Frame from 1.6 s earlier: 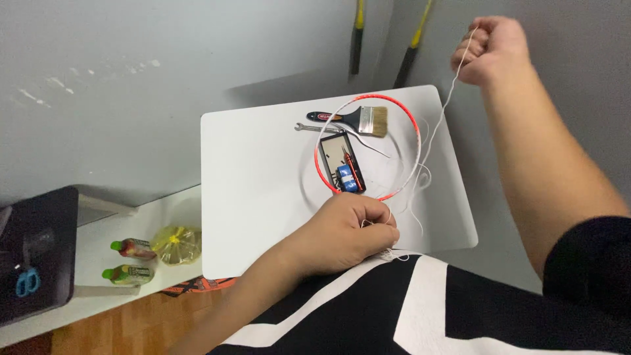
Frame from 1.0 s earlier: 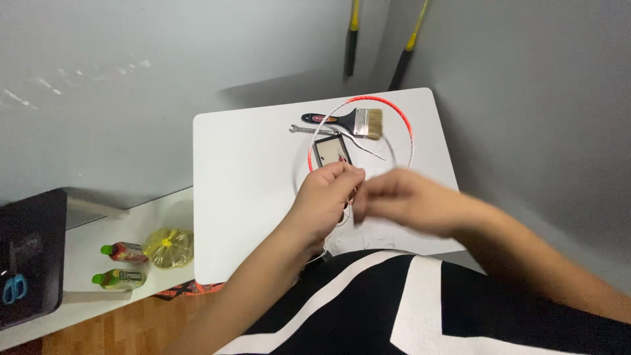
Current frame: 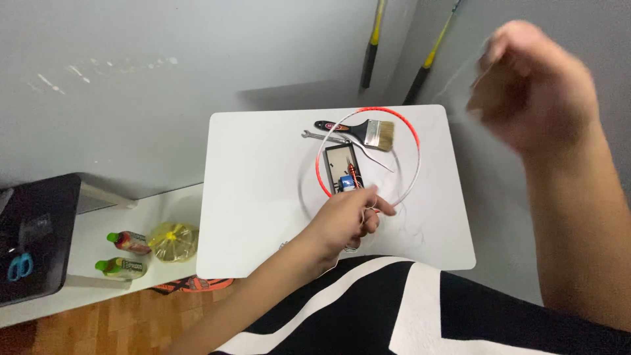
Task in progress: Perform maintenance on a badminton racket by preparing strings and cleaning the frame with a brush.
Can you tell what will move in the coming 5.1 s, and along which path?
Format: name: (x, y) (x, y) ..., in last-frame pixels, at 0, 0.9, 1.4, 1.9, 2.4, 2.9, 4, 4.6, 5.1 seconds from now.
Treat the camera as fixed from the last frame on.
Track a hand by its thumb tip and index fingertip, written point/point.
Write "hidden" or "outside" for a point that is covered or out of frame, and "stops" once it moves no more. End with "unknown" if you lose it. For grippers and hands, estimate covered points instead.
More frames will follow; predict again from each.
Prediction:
tangle of white racket string: (373, 209) (433, 210) (363, 232) (435, 212) (371, 197) (379, 246) (429, 102) (415, 107) (415, 107)
left hand: (371, 189)/(391, 215) (427, 256)/(416, 268) (355, 158)/(386, 182) (431, 250)/(414, 272) (357, 153)/(393, 185) (393, 206)/(390, 231) (374, 218)/(370, 218) (375, 241)/(366, 240) (371, 239)/(365, 247)
right hand: (520, 26)/(507, 51) (453, 86)/(468, 95) (360, 212)/(357, 225) (444, 113)/(443, 118) (392, 219)/(393, 235) (456, 108)/(457, 120) (528, 128)/(538, 121) (472, 129)/(459, 149) (439, 195)/(442, 206)

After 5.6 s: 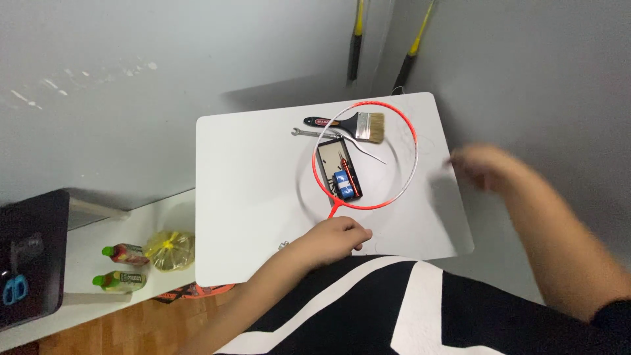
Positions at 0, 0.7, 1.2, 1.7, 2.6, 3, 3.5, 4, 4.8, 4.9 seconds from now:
left hand: (370, 233)/(363, 240) (365, 233)/(360, 240) (364, 231)/(360, 239) (366, 234)/(362, 241) (360, 229)/(358, 237) (356, 225)/(354, 230) (360, 210)/(373, 212) (368, 208)/(378, 210) (375, 252)/(382, 252) (383, 242)/(386, 253)
right hand: (452, 157)/(449, 168) (411, 163)/(428, 164) (373, 175)/(387, 186) (383, 173)/(391, 177) (413, 128)/(430, 135) (376, 185)/(375, 199) (400, 204)/(411, 214) (507, 81)/(490, 96) (375, 248)/(393, 244) (379, 253)/(394, 252)

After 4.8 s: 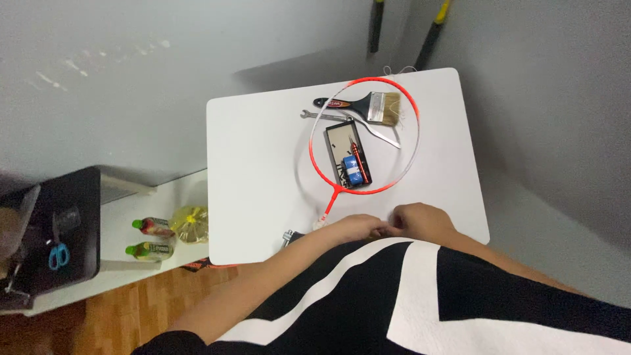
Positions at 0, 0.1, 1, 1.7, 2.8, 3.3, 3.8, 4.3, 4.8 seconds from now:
red and white badminton racket: (328, 207) (328, 207) (328, 207) (328, 207) (331, 192) (334, 192) (336, 209) (360, 226) (337, 232)
black and orange grip wrap: hidden hidden hidden hidden hidden hidden hidden (182, 278) (175, 250)
black swivel vise: (294, 238) (294, 238) (294, 238) (294, 238) (294, 238) (294, 238) (290, 225) (308, 216) (314, 220)
left hand: (382, 234)/(390, 234) (391, 224)/(394, 235) (463, 174)/(460, 152) (371, 198)/(387, 202) (360, 197)/(367, 197) (330, 185)/(329, 185) (348, 211)/(346, 194) (356, 228)/(363, 224) (327, 229)/(302, 201)
right hand: (380, 231)/(399, 227) (384, 236)/(400, 235) (505, 49)/(498, 70) (436, 81)/(446, 79) (430, 91)/(411, 112) (407, 150)/(404, 163) (441, 183)/(451, 204) (367, 232)/(374, 220) (372, 231)/(392, 222)

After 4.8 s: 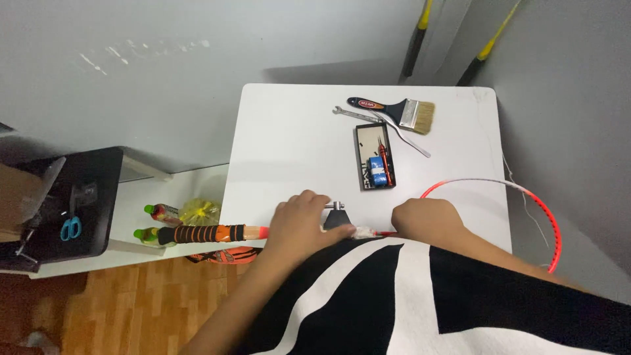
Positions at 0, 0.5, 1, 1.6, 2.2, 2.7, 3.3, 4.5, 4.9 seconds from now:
red and white badminton racket: (365, 233) (356, 230) (350, 215) (354, 204) (352, 212) (357, 225) (354, 203) (359, 198) (358, 197)
black and orange grip wrap: (200, 234) (195, 231) (195, 191) (214, 146) (229, 123) (261, 119) (261, 122) (258, 112) (251, 110)
black swivel vise: (337, 220) (335, 222) (331, 215) (334, 198) (322, 204) (321, 227) (324, 208) stops
left hand: (350, 230)/(326, 200) (298, 198)/(285, 226) (300, 175)/(281, 201) (314, 156)/(295, 174) (318, 154)/(317, 139) (331, 158)/(331, 141) (310, 160)/(320, 176) (281, 134)/(299, 152) (279, 134)/(301, 148)
right hand: (393, 238)/(413, 231) (389, 236)/(405, 234) (378, 230)/(384, 221) (385, 226)/(400, 226) (351, 173)/(357, 162) (323, 186)/(334, 194) (316, 161)/(318, 163) (292, 129)/(303, 143) (281, 129)/(290, 139)

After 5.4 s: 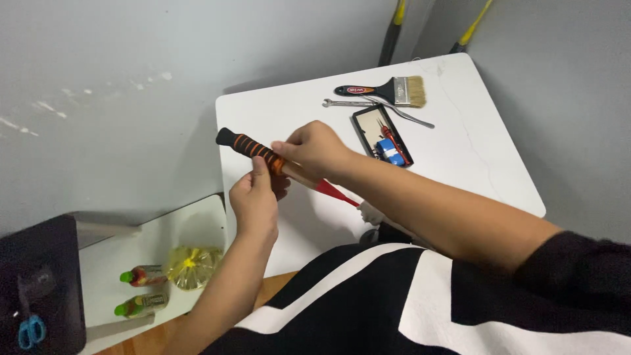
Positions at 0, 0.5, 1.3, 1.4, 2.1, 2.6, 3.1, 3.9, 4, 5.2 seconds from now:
red and white badminton racket: (377, 216) (384, 217) (374, 217) (377, 217) (364, 218) (377, 220) (380, 218) (393, 212) (395, 210) (413, 210)
black and orange grip wrap: (249, 147) (254, 145) (242, 148) (245, 150) (232, 148) (236, 137) (248, 140) (247, 122) (247, 120) (270, 108)
left hand: (256, 157)/(282, 171) (284, 165)/(304, 180) (258, 167)/(279, 178) (263, 168)/(287, 178) (250, 162)/(274, 174) (246, 151)/(269, 168) (263, 157)/(289, 158) (248, 133)/(274, 139) (253, 131)/(274, 141) (275, 122)/(298, 132)
right hand: (273, 147)/(288, 157) (283, 158)/(295, 166) (259, 150)/(279, 162) (266, 151)/(292, 165) (255, 152)/(270, 166) (246, 134)/(271, 159) (267, 152)/(287, 165) (261, 128)/(281, 142) (254, 123)/(279, 139) (283, 115)/(303, 137)

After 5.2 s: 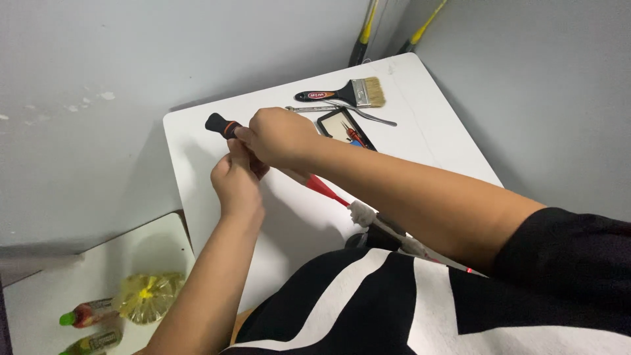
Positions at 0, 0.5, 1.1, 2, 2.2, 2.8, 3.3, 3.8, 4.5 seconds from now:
black and orange grip wrap: (224, 126) (227, 123) (224, 128) (226, 123) (228, 121) (229, 114) (234, 109) (241, 101) (249, 145)
left hand: (230, 140)/(256, 149) (221, 132)/(245, 132) (216, 135)/(240, 136) (229, 135)/(249, 133) (231, 132)/(248, 129) (229, 124)/(247, 123) (230, 110)/(245, 110) (232, 107)/(245, 104) (248, 155)/(247, 141)
right hand: (238, 132)/(261, 154) (229, 117)/(252, 140) (223, 123)/(255, 148) (233, 132)/(259, 144) (236, 127)/(261, 141) (234, 117)/(261, 138) (236, 103)/(260, 131) (252, 119)/(265, 127) (247, 122)/(262, 143)

